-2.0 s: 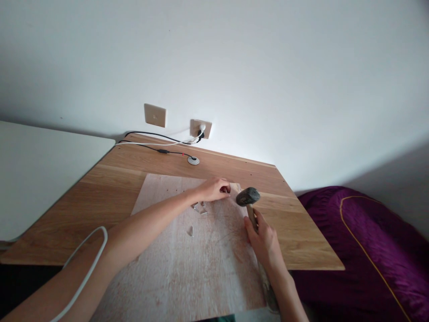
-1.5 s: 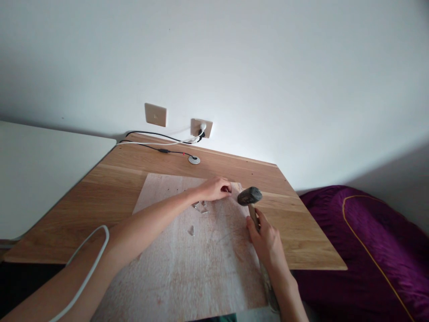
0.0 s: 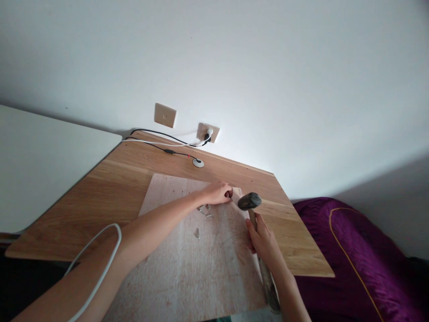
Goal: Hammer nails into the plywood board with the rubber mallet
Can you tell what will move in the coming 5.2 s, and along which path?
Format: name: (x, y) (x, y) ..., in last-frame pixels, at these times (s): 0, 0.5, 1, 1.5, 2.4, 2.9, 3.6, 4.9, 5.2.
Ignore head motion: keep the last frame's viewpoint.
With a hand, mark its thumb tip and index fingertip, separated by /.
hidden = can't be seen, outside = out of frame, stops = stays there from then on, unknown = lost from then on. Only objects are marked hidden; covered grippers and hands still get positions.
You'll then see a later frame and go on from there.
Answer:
rubber mallet with wooden handle: (253, 217) (253, 210) (253, 209) (246, 209) (254, 209) (255, 208) (249, 210) (253, 206) (252, 205)
right hand: (247, 218)/(245, 217) (247, 210)/(247, 207) (249, 211)/(247, 208) (243, 211)/(239, 209) (249, 208)/(248, 209) (248, 210)/(247, 209) (244, 212)/(241, 211) (248, 207)/(245, 205) (247, 208)/(244, 206)

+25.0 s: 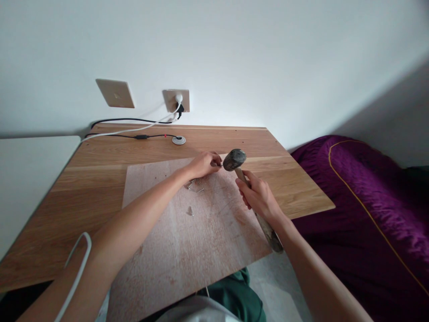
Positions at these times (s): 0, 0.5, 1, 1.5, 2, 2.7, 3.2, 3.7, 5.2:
small metal nail: (220, 165) (220, 165) (220, 164) (220, 165) (209, 169) (211, 167) (212, 163) stops
left hand: (219, 167)/(221, 168) (219, 168)/(220, 169) (218, 167)/(221, 168) (218, 168)/(221, 168) (201, 173)/(207, 173) (201, 170)/(208, 173) (208, 166)/(212, 167) (209, 167)/(214, 168) (208, 169)/(216, 164)

